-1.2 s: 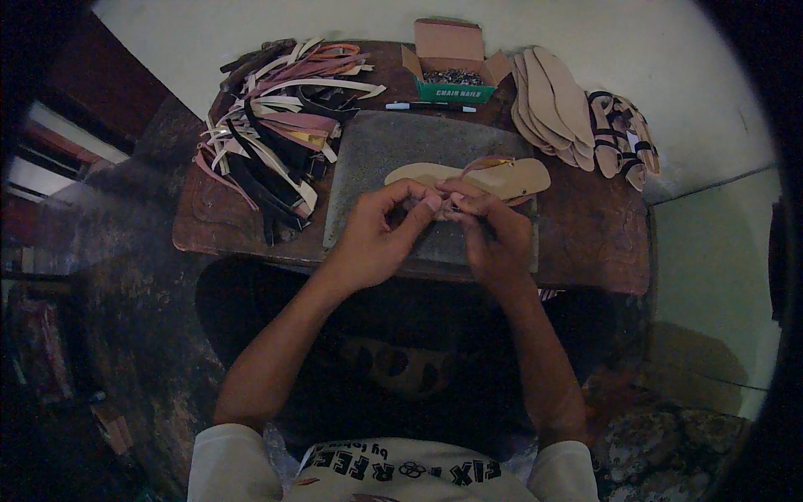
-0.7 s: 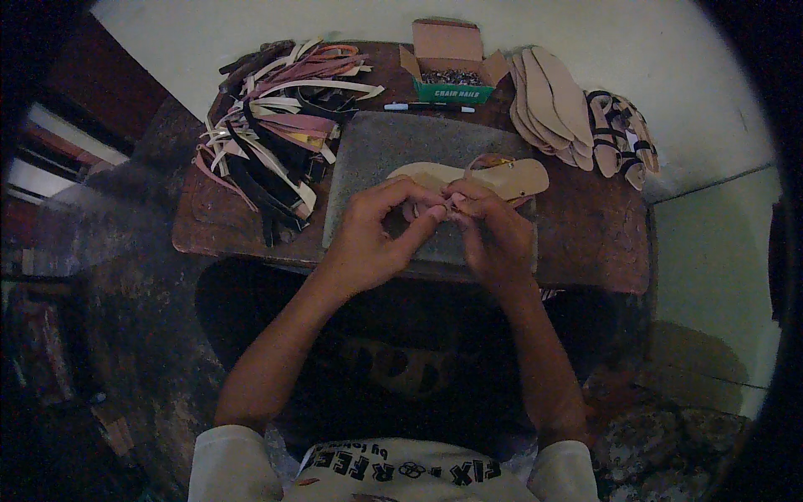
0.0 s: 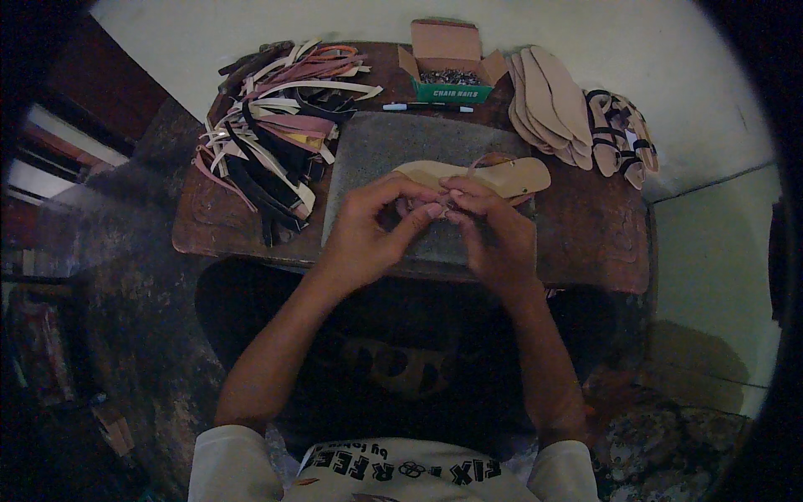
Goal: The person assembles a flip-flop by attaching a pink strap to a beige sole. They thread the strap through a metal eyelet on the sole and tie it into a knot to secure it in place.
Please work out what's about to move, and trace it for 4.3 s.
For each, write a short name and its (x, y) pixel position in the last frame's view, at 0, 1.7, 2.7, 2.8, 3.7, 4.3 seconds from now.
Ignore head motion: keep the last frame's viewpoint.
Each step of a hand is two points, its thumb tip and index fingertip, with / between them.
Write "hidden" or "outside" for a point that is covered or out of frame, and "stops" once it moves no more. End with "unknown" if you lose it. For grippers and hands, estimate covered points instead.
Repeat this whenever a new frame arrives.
pink flip-flop strap: (469, 174) (469, 182) (466, 162) (467, 160) (477, 153) (484, 153)
left hand: (435, 214)/(434, 202) (427, 222)/(428, 211) (411, 181)/(407, 184) (407, 175)/(403, 177) (407, 180)/(406, 160) (415, 173)/(405, 151)
right hand: (449, 218)/(456, 198) (450, 225)/(453, 206) (438, 198)/(433, 180) (437, 187)/(430, 173) (446, 175)/(439, 164) (443, 168)/(441, 161)

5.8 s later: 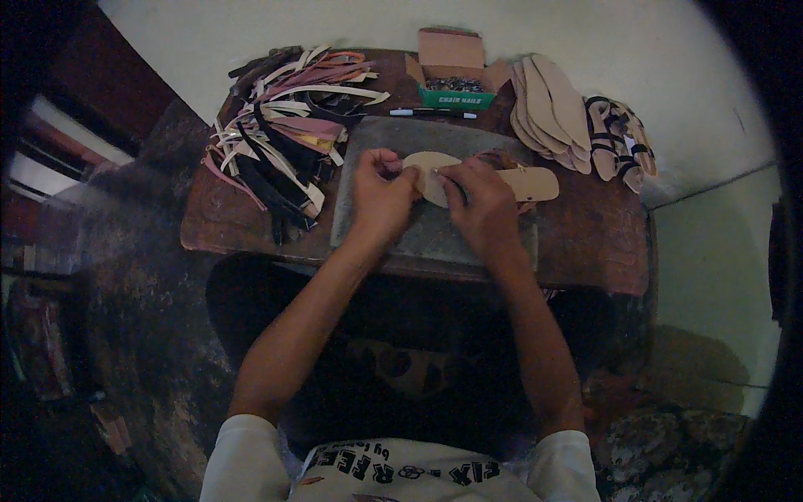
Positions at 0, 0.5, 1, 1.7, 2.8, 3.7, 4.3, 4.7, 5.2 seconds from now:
beige flip-flop sole: (484, 179) (485, 180) (486, 179) (484, 181) (468, 158) (439, 157) (434, 153) (433, 153) (421, 157)
pink flip-flop strap: (487, 159) (482, 160) (476, 159) (474, 160) (451, 164) (445, 178) (440, 173) (436, 174) (427, 173)
left hand: (416, 168)/(396, 157) (414, 168)/(396, 156) (413, 168)/(397, 158) (414, 168)/(393, 157) (426, 190)/(416, 175) (429, 176)/(417, 161) (444, 187)/(429, 180) (443, 181)/(422, 167) (436, 178)/(408, 172)
right hand: (448, 180)/(447, 172) (435, 200)/(443, 174) (431, 206)/(439, 175) (436, 207)/(439, 175) (471, 199)/(470, 188) (452, 196)/(465, 168) (444, 204)/(454, 163) (444, 208)/(451, 165) (440, 205)/(451, 176)

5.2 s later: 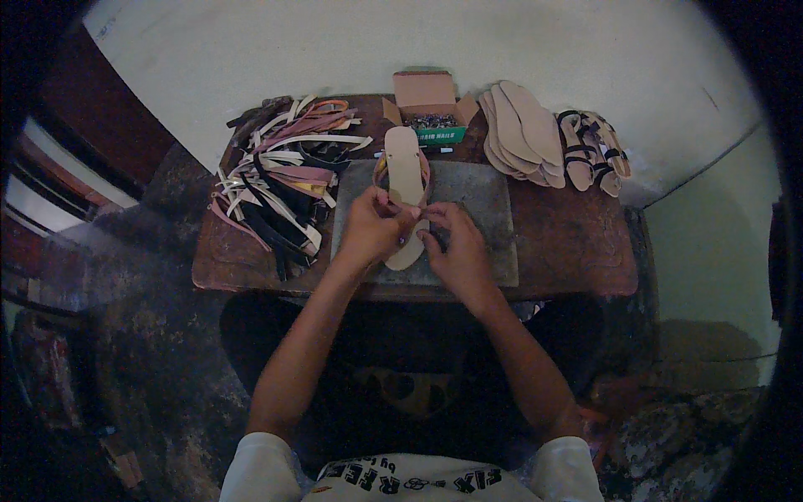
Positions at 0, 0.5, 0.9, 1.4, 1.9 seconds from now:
left hand: (419, 211)/(394, 208) (409, 213)/(387, 215) (383, 213)/(375, 206) (388, 209)/(373, 186) (395, 218)/(377, 187)

